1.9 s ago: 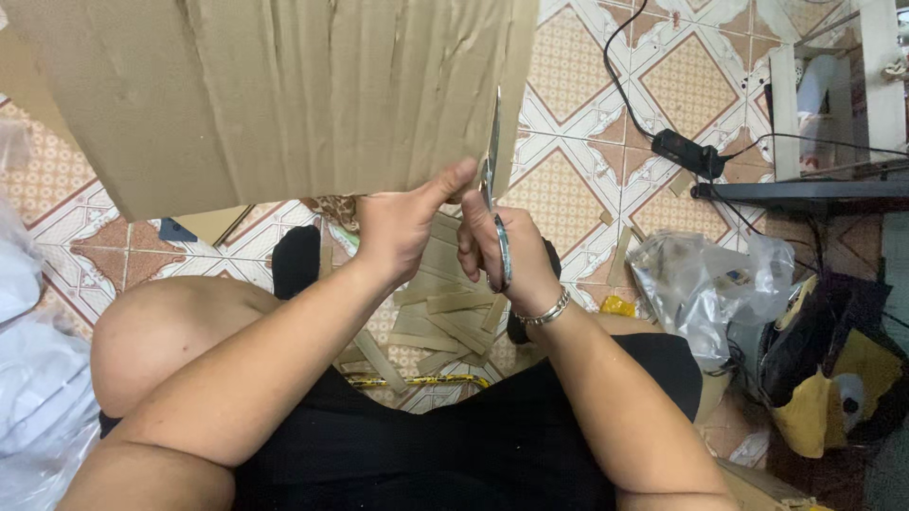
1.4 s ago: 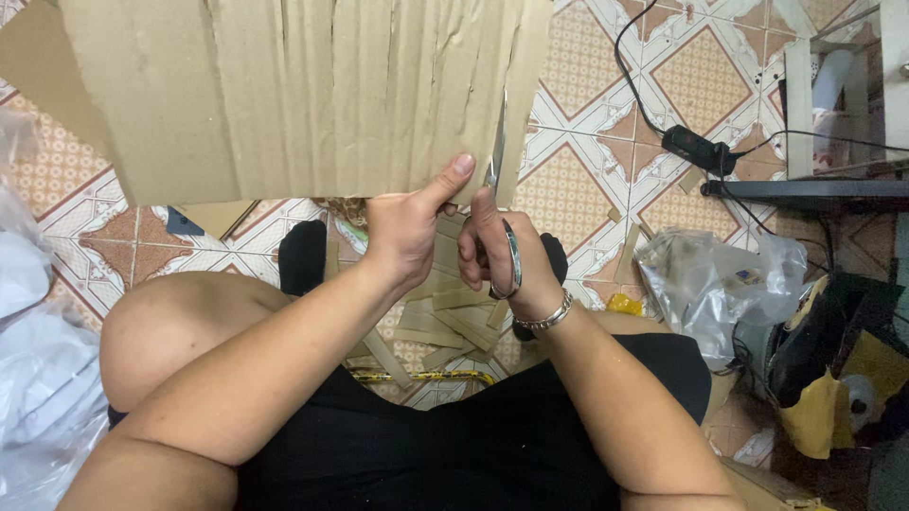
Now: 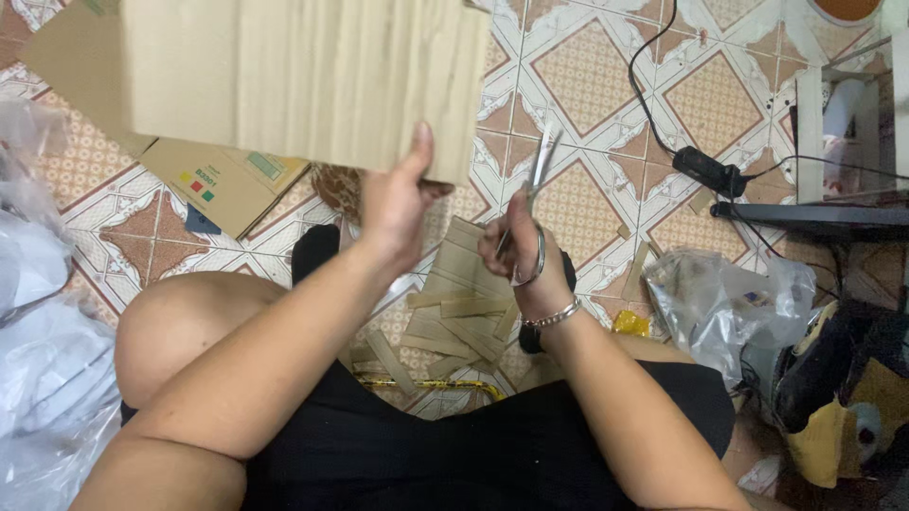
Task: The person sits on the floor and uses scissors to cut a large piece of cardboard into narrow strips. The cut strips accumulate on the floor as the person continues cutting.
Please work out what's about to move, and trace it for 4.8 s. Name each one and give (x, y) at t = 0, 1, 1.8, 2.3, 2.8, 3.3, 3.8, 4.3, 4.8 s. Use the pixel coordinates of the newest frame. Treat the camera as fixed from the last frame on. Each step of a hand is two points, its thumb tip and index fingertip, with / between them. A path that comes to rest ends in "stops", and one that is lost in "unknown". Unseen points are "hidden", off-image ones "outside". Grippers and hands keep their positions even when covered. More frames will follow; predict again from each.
large brown cardboard sheet: (305, 78) (344, 90) (358, 91) (344, 94) (288, 63) (363, 84) (353, 91) (359, 104) (358, 103)
metal scissors: (531, 199) (506, 209) (517, 203) (517, 201) (541, 198) (520, 201) (486, 225) (495, 213) (495, 208)
left hand: (423, 127)/(440, 136) (458, 143)/(461, 150) (470, 154)/(462, 187) (470, 157)/(465, 181) (422, 102)/(406, 109) (469, 144)/(466, 152) (428, 132)/(452, 160) (460, 152)/(455, 205) (461, 151)/(457, 199)
right hand: (525, 192)/(496, 233) (476, 216)/(479, 250) (502, 200)/(497, 267) (500, 197)/(500, 266) (510, 205)/(536, 265) (506, 203)/(478, 247) (467, 230)/(459, 266) (484, 216)/(479, 266) (475, 212)/(481, 278)

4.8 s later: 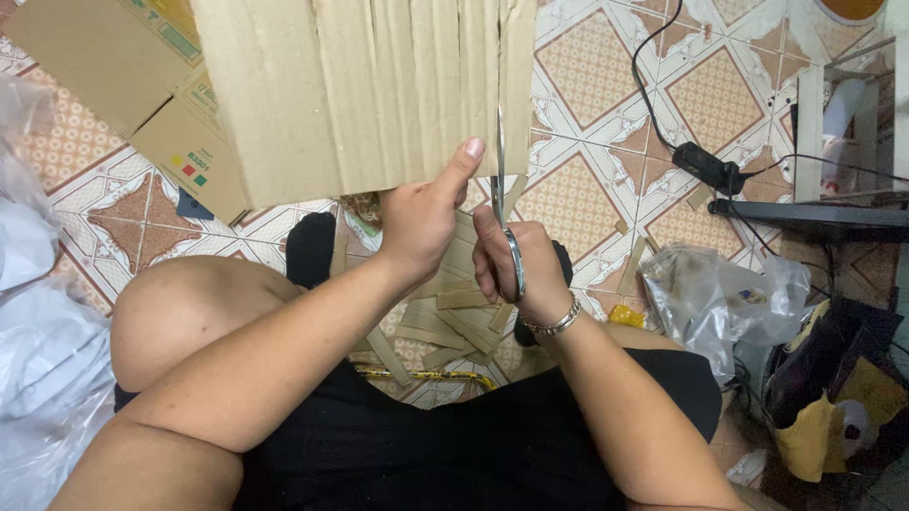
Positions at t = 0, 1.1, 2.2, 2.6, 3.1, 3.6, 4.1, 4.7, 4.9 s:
large brown cardboard sheet: (366, 91) (392, 73) (408, 83) (405, 92) (415, 95) (396, 82) (409, 69) (374, 65) (396, 64)
metal scissors: (500, 204) (535, 182) (504, 212) (508, 209) (513, 205) (504, 194) (595, 184) (603, 186) (571, 173)
narrow cardboard strip: hidden (518, 78) (485, 345) stops
narrow cardboard strip: hidden hidden hidden hidden hidden (478, 43) (490, 115) (557, 144) hidden
left hand: (470, 145)/(463, 193) (447, 121)/(437, 112) (470, 142)/(471, 137) (473, 144)/(477, 144) (480, 155)/(482, 151) (451, 122)/(443, 114) (470, 143)/(467, 134) (451, 115)/(453, 118) (461, 129)/(455, 116)
right hand: (480, 207)/(483, 274) (506, 192)/(543, 233) (486, 213)/(485, 257) (491, 208)/(491, 272) (489, 207)/(498, 271) (479, 209)/(510, 263) (521, 193)/(543, 194) (566, 170)/(563, 198) (538, 172)/(539, 202)

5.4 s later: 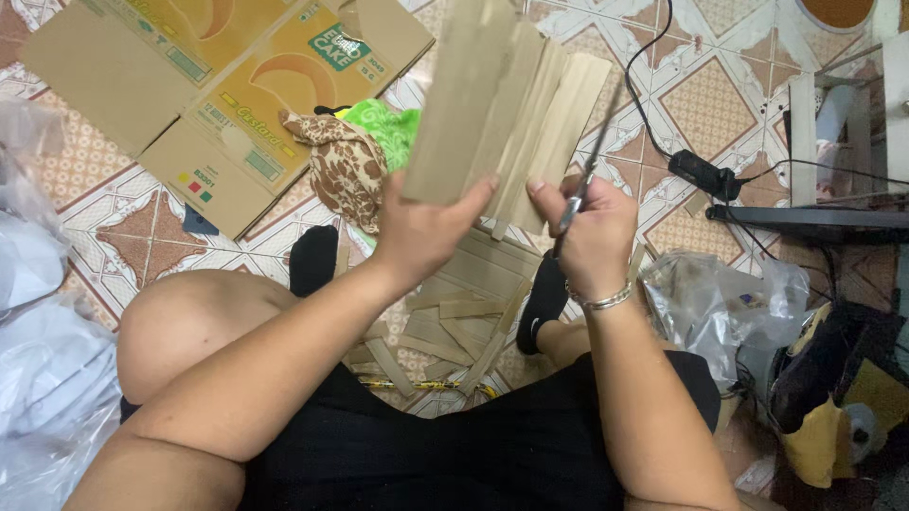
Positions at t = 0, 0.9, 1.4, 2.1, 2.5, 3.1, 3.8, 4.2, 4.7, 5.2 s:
large brown cardboard sheet: (500, 121) (434, 93) (436, 87) (422, 88) (426, 90) (444, 96) (468, 101) (456, 98) (398, 86) (465, 111)
metal scissors: (585, 177) (504, 214) (506, 226) (504, 218) (505, 218) (507, 216) (518, 214) (514, 216) (484, 226) (527, 205)
left hand: (490, 181)/(485, 170) (452, 151)/(449, 140) (464, 164)/(462, 149) (455, 157)/(450, 140) (457, 157)/(450, 140) (468, 171)/(469, 159) (483, 174)/(481, 173) (471, 165)/(470, 154) (434, 135)/(418, 118) (488, 190)/(486, 181)
right hand: (534, 182)/(556, 215) (486, 223)/(487, 262) (496, 228)/(483, 273) (495, 217)/(480, 265) (495, 217)/(483, 264) (497, 214)/(485, 267) (517, 204)/(493, 273) (498, 213)/(488, 283) (476, 227)/(480, 285) (525, 199)/(499, 259)

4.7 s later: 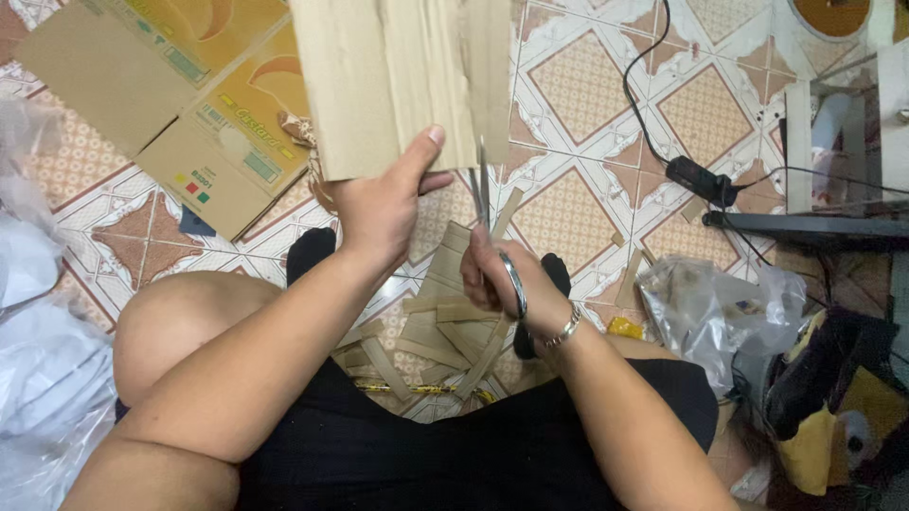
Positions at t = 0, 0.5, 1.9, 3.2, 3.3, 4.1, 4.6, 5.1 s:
large brown cardboard sheet: (401, 85) (467, 112) (455, 109) (474, 92) (447, 85) (451, 88) (475, 99) (478, 103)
metal scissors: (484, 227) (528, 207) (631, 178) (576, 187) (546, 212) (513, 216) stops
narrow cardboard strip: hidden (578, 118) (548, 129) (449, 375) stops
left hand: (436, 135)/(420, 118) (489, 191)/(487, 182) (476, 174)/(462, 144) (472, 150)/(459, 132) (456, 130)/(442, 111) (464, 144)/(438, 114) (475, 164)/(444, 110) (474, 172)/(448, 114)
right hand: (476, 228)/(479, 287) (526, 201)/(499, 260) (568, 182)/(570, 178) (545, 193)/(531, 227) (525, 206)/(515, 250) (492, 220)/(498, 280) (505, 213)/(498, 276) (515, 210)/(492, 277)

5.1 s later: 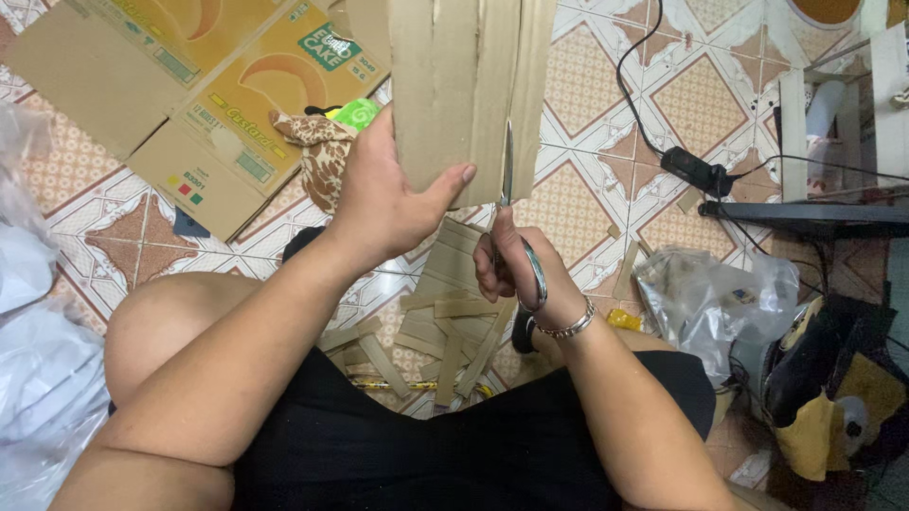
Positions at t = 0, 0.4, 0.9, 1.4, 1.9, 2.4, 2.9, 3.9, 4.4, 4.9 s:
large brown cardboard sheet: (469, 99) (452, 97) (430, 95) (474, 166) (426, 114) (406, 89) (430, 96) (423, 109) (359, 84) (474, 177)
metal scissors: (507, 210) (501, 210) (610, 191) (580, 197) (582, 189) (483, 229) (490, 220) (502, 226) (527, 239) (580, 214)
narrow cardboard strip: hidden hidden hidden (556, 164) (482, 211) (413, 256) stops
narrow cardboard strip: hidden hidden hidden hidden hidden hidden hidden (486, 102) (424, 74) (547, 175)
left hand: (466, 169)/(438, 110) (457, 154)/(425, 101) (432, 152)/(401, 103) (484, 187)/(481, 183) (420, 135)/(424, 115) (402, 109)/(404, 100) (428, 130)/(430, 119) (439, 135)/(445, 118) (372, 91)/(371, 80) (471, 175)/(486, 181)
right hand: (508, 206)/(487, 274) (476, 215)/(489, 283) (573, 185)/(547, 204) (522, 205)/(534, 201) (553, 198)/(584, 236) (488, 253)/(481, 274) (481, 234)/(487, 277) (482, 237)/(512, 293) (515, 262)/(518, 278) (518, 207)/(536, 196)

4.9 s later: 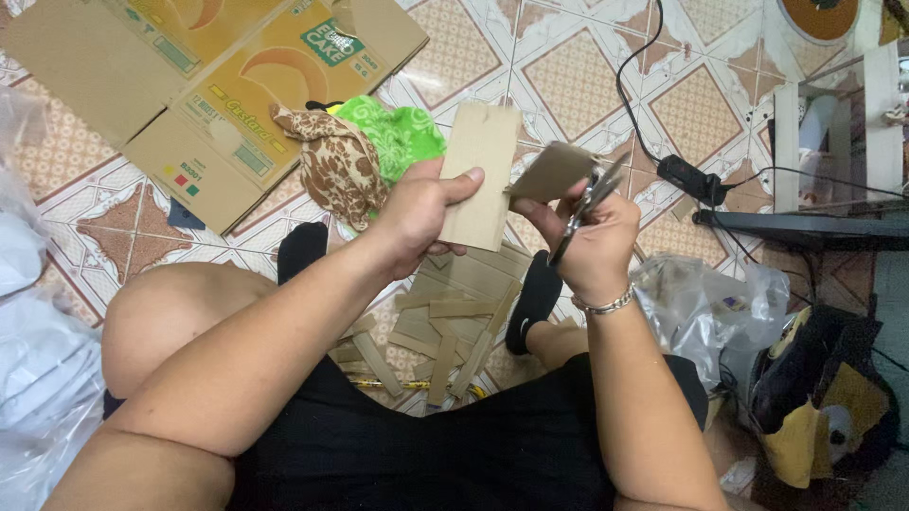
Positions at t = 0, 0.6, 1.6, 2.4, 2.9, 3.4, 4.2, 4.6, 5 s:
large brown cardboard sheet: (477, 173) (424, 96) (463, 86) (487, 100) (454, 88) (490, 100) (488, 119) (422, 154) (407, 157)
metal scissors: (582, 213) (549, 194) (487, 222) (489, 225) (479, 226) (493, 223) (496, 224) (452, 247) (447, 250)
narrow cardboard strip: (551, 173) hidden (404, 321) stops
left hand: (475, 172)/(489, 178) (410, 116)/(415, 88) (455, 136)/(461, 100) (474, 159)/(473, 119) (443, 132)/(434, 93) (467, 163)/(466, 107) (475, 181)/(467, 127) (373, 77)/(462, 88) (358, 68)/(409, 90)
right hand: (520, 205)/(539, 194) (524, 205)/(532, 235) (473, 231)/(475, 285) (473, 234)/(475, 291) (478, 233)/(471, 287) (499, 221)/(479, 283) (482, 228)/(488, 291) (448, 258)/(472, 319) (424, 267)/(459, 311)

